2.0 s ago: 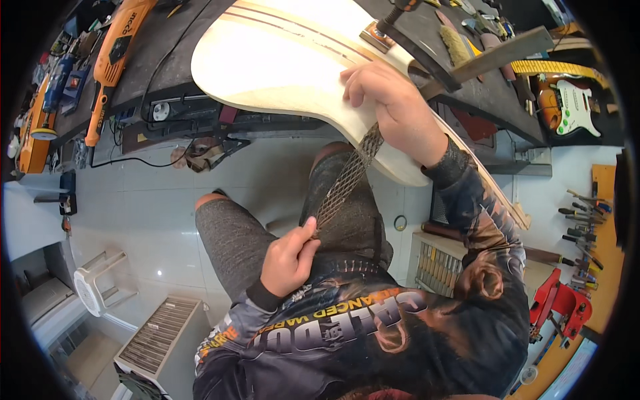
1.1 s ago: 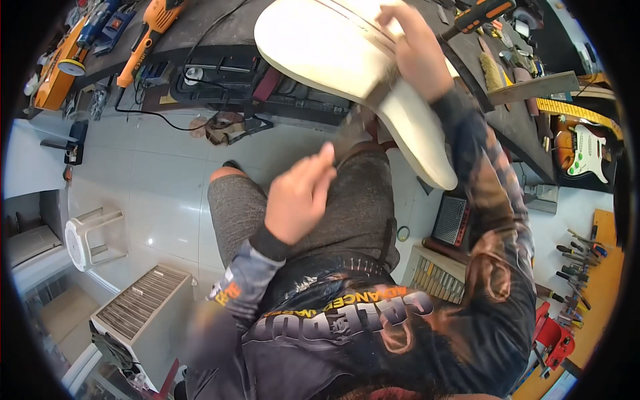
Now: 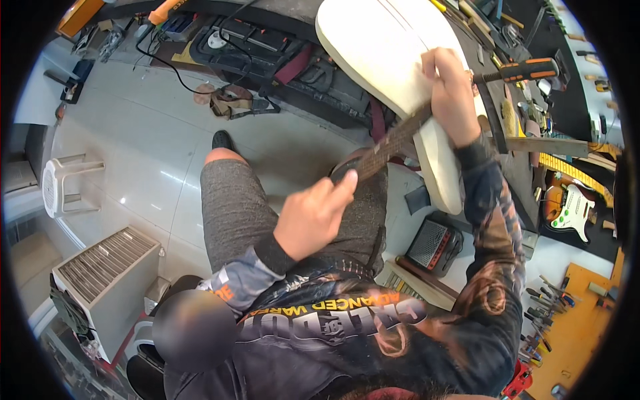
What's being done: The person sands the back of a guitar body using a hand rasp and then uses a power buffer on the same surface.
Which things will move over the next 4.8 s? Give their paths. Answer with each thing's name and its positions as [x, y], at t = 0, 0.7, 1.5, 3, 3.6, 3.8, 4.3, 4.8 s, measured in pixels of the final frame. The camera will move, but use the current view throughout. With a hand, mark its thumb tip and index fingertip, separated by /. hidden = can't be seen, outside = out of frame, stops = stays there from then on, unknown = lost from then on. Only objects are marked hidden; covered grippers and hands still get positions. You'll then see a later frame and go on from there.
metal lattice saw rasp with dark red handle: [378, 154] [374, 132] [378, 141] [348, 132] [278, 60] [248, 66] [211, 76] [193, 80]
left hand: [343, 187]/[352, 158] [334, 187]/[344, 160] [336, 186]/[346, 160] [312, 178]/[318, 152] [290, 122]/[281, 109] [267, 112]/[260, 103] [242, 113]/[235, 104] [222, 113]/[215, 106]
right hand: [437, 55]/[425, 46] [431, 66]/[419, 42] [435, 75]/[423, 49] [401, 49]/[384, 25] [335, 43]/[329, 13] [350, 116]/[329, 103] [301, 56]/[321, 38] [406, 40]/[417, 39]

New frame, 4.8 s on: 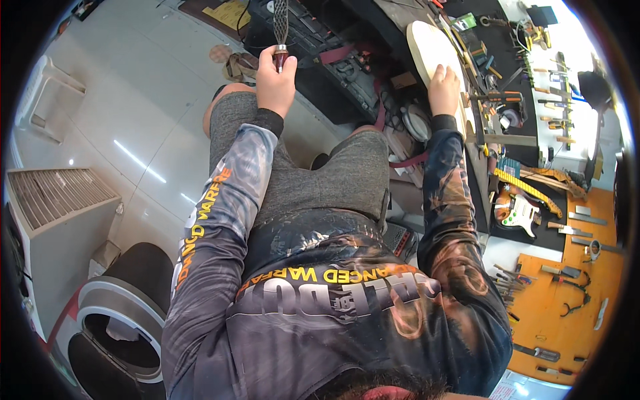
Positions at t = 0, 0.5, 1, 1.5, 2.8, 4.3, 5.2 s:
metal lattice saw rasp with dark red handle: [281, 20] [280, 21] [289, 26] [296, 29] hidden [307, 48] [316, 37]
right hand: [434, 64]/[437, 66] [395, 47]/[401, 33] [434, 135]/[454, 118] [403, 51]/[423, 42] [424, 90]/[433, 85] [441, 83]/[425, 84] [434, 54]/[415, 60]

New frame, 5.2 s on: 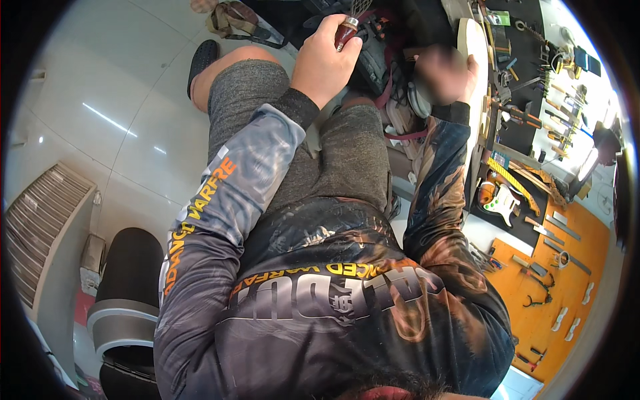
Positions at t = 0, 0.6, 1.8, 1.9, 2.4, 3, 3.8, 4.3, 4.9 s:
metal lattice saw rasp with dark red handle: [359, 6] [363, 1] [432, 146] [447, 125] [446, 106] [430, 146] [436, 145] [445, 122] [437, 134]
left hand: [360, 39]/[348, 23] [363, 40]/[352, 24] [394, 160]/[411, 147] [411, 138]/[426, 127] [411, 130]/[422, 117] [387, 155]/[401, 144] [390, 160]/[411, 146] [397, 143]/[416, 130] [383, 155]/[402, 141]
right hand: [474, 55]/[450, 51] [436, 20]/[426, 21] [472, 133]/[470, 121] [482, 117]/[481, 105] [478, 102]/[478, 91] [471, 126]/[474, 112] [472, 129]/[474, 116] [477, 116]/[479, 104] [472, 128]/[477, 115]

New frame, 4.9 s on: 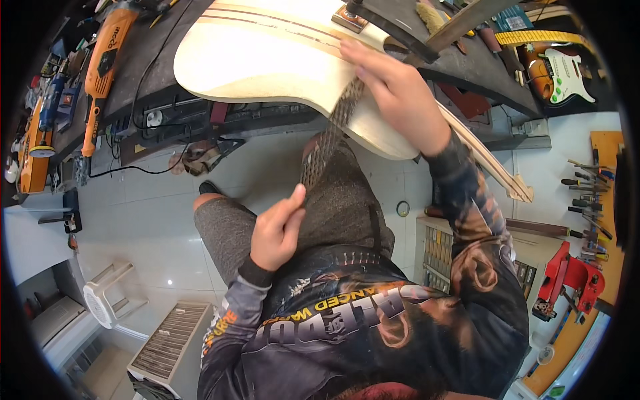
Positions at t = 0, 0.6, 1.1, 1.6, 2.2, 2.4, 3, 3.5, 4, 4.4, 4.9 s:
metal lattice saw rasp with dark red handle: [323, 150] [324, 161] [298, 116] [311, 151] [276, 101] [297, 146] [275, 83] [297, 147] [285, 110] [283, 106] [285, 111]
left hand: [301, 219]/[303, 193] [300, 225]/[303, 201] [290, 187]/[288, 159] [294, 210]/[292, 184] [277, 180]/[271, 150] [285, 206]/[282, 180] [275, 151]/[267, 123] [290, 194]/[279, 172] [287, 175]/[275, 153] [286, 172]/[274, 149] [294, 179]/[281, 157]
right hand: [361, 80]/[345, 57] [361, 92]/[345, 70] [328, 38]/[312, 22] [333, 65]/[311, 48] [299, 28]/[282, 15] [324, 58]/[297, 44] [290, 5]/[286, 1] [325, 47]/[332, 45] [310, 20]/[313, 13] [309, 15]/[315, 12] [305, 17]/[310, 14]

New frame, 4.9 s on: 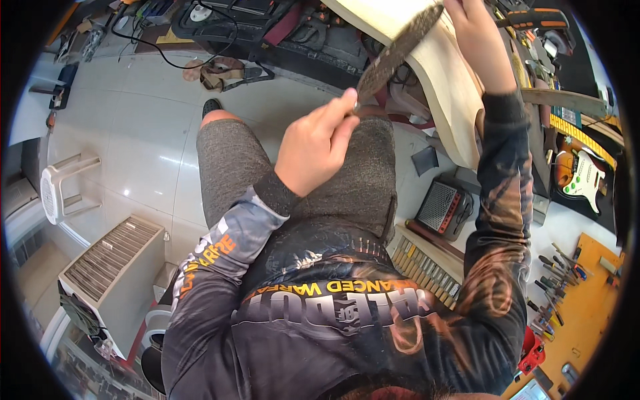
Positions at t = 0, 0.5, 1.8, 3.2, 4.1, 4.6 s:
metal lattice saw rasp with dark red handle: [385, 65] [376, 77] [384, 118] [370, 37] [366, 83] [401, 120]
left hand: [354, 131]/[357, 103] [336, 131]/[340, 104] [338, 157]/[348, 127] [336, 105]/[340, 75] [330, 132]/[333, 102] [347, 167]/[356, 139]
right hand: [451, 8]/[452, 8] [445, 22]/[445, 19] [451, 45]/[454, 43] outside [435, 6]/[436, 8] [470, 66]/[472, 65]

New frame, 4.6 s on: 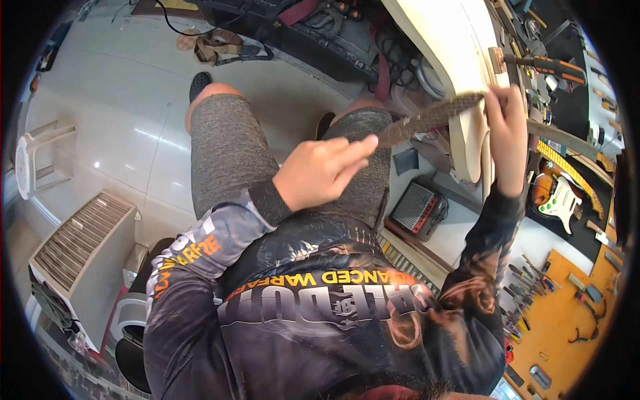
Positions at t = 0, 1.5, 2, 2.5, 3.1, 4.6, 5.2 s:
metal lattice saw rasp with dark red handle: [415, 124] [429, 94] [432, 92] [409, 142] [431, 71] [424, 51] [390, 101]
left hand: [356, 162]/[370, 136] [373, 136]/[390, 116] [377, 133]/[389, 112] [358, 174]/[375, 149] [378, 117]/[390, 92] [366, 96]/[379, 74] [334, 137]/[349, 111]
right hand: [486, 87]/[486, 86] [505, 78]/[506, 80] [503, 70]/[507, 72] [486, 102]/[492, 103] [501, 50]/[505, 51] [494, 31]/[497, 33] [464, 50]/[469, 52]

